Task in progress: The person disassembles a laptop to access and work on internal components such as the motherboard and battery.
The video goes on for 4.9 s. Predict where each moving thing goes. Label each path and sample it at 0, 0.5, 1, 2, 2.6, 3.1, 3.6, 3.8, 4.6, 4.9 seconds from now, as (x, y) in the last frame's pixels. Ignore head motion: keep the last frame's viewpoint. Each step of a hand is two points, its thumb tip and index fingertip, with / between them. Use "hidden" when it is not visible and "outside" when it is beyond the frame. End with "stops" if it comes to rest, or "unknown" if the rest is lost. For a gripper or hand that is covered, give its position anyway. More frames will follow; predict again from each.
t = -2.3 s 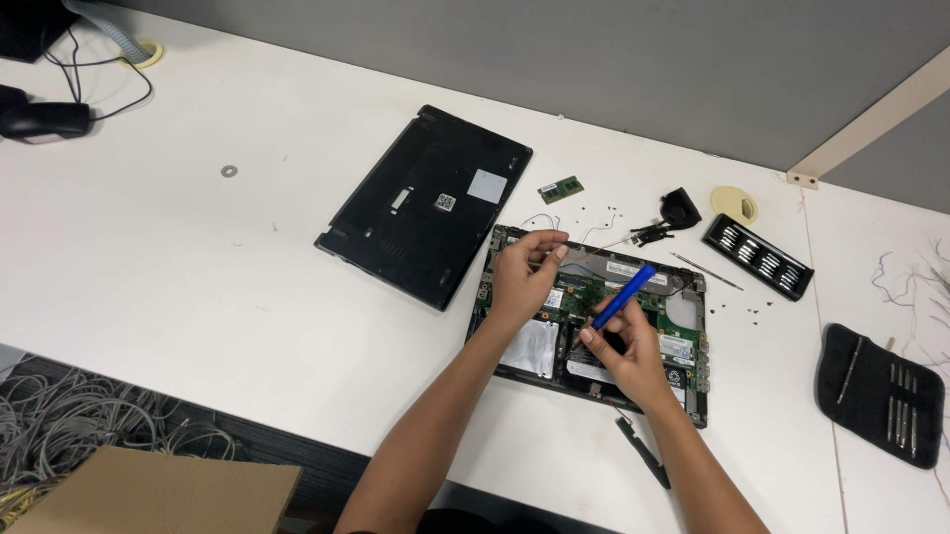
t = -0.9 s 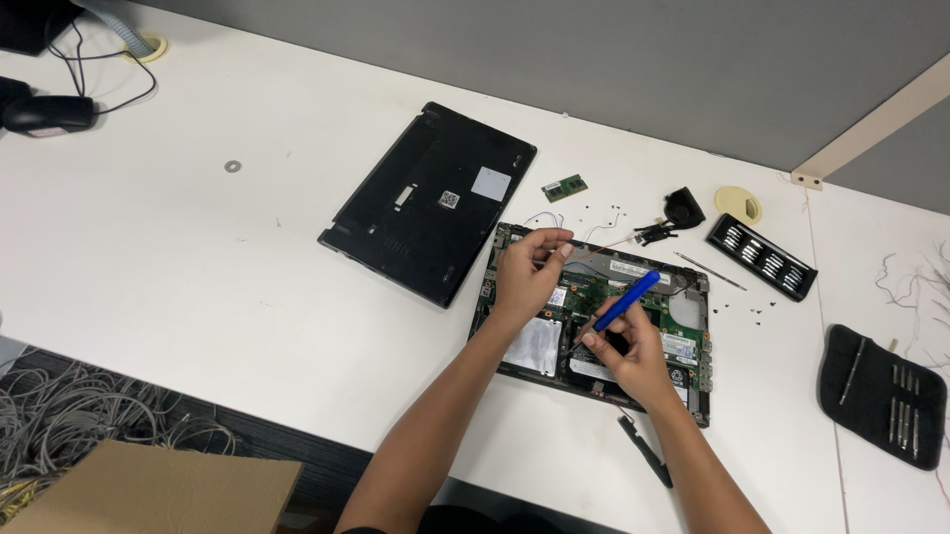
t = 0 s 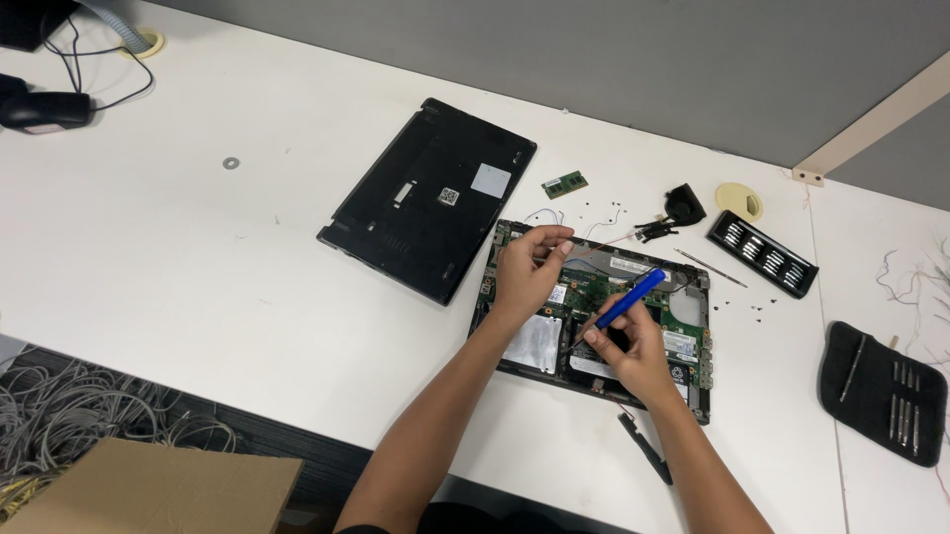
blue-handled screwdriver: (617, 310) (643, 304) (672, 304) (681, 310) (679, 309) (682, 315) (679, 307) (651, 324) (606, 329) (605, 329)
left hand: (568, 246)/(571, 232) (585, 268)/(583, 268) (585, 325)/(592, 307) (596, 316)/(593, 304) (597, 315)/(593, 302) (599, 319)/(596, 304) (574, 296)/(580, 283) stops
right hand: (585, 334)/(600, 314) (607, 321)/(625, 303) (644, 304)/(664, 296) (649, 304)/(651, 300) (645, 304)/(650, 299) (621, 309)/(637, 299) (627, 313)/(636, 306) (599, 331)/(608, 324) (575, 351)/(578, 347) (573, 350)/(576, 348)

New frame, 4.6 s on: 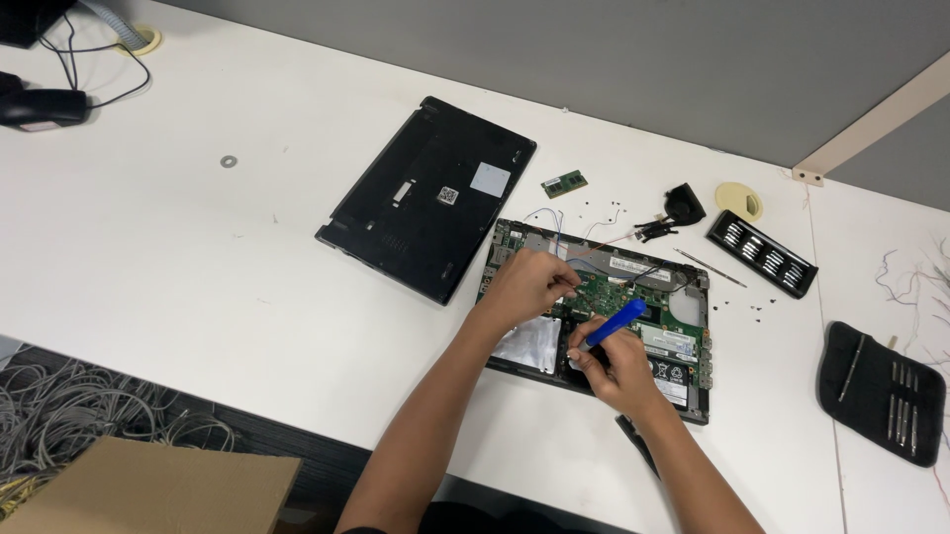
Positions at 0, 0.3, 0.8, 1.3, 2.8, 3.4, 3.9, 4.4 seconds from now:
blue-handled screwdriver: (606, 329) (604, 329) (602, 333) (598, 337) (593, 335) (597, 329) (594, 331) (579, 330)
left hand: (571, 289)/(575, 281) (571, 289)/(575, 282) (570, 288)/(575, 283) (573, 290)/(575, 283) (609, 320)/(631, 320) (610, 319)/(639, 307) (621, 327)/(629, 316) (606, 307)/(628, 309)
right hand: (574, 351)/(577, 347) (572, 350)/(575, 348) (570, 352)/(574, 348) (569, 354)/(574, 349) (568, 361)/(583, 350) (569, 346)/(583, 327) (585, 347)/(579, 330) (577, 349)/(579, 341)

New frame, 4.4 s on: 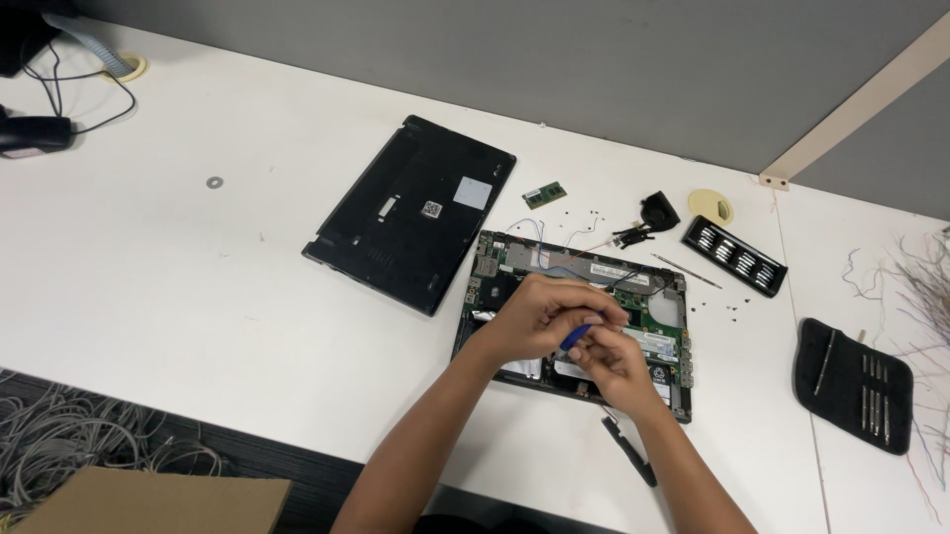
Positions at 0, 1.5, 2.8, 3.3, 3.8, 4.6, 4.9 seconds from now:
left hand: (598, 314)/(620, 316) (596, 311)/(620, 309) (596, 327)/(616, 321) (599, 328)/(616, 327) (606, 331)/(624, 326) (595, 339)/(614, 328) (598, 346)/(619, 336)

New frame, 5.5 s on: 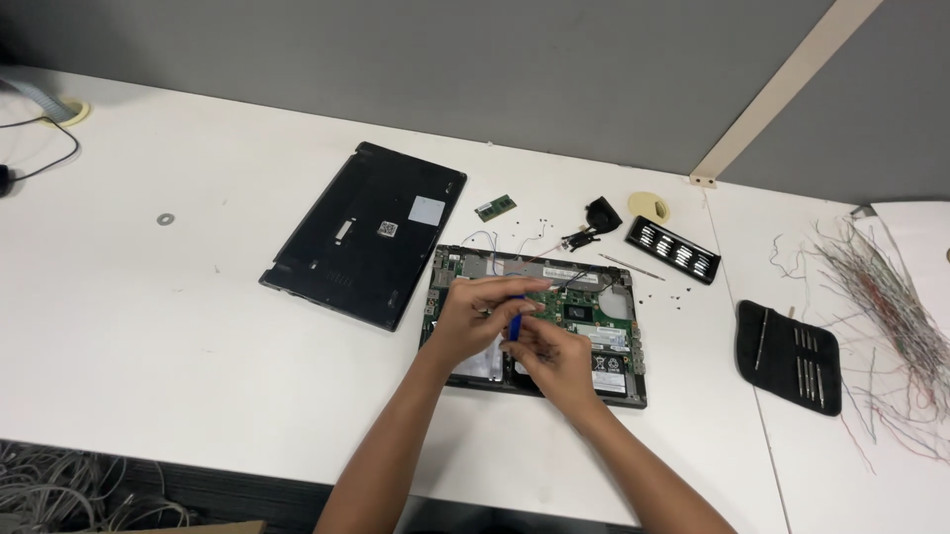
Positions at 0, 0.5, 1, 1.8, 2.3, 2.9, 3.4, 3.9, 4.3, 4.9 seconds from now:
blue-handled screwdriver: (515, 328) (603, 280) (662, 273) (694, 276) (688, 272) (681, 285) (680, 284) (672, 261) (615, 200) (604, 206)
left hand: (529, 303)/(544, 285) (506, 267)/(515, 251) (505, 272)/(509, 259) (500, 274)/(505, 265) (506, 280)/(512, 273) (543, 325)/(526, 279) (559, 369)/(539, 287) (557, 374)/(535, 298) stops
right hand: (514, 340)/(519, 316) (577, 295)/(577, 288) (630, 277)/(635, 276) (669, 281)/(673, 279) (660, 282)/(666, 279) (652, 286)/(654, 283) (655, 285)/(654, 284) (647, 259)/(647, 259) (596, 199)/(595, 199) (583, 206)/(585, 208)

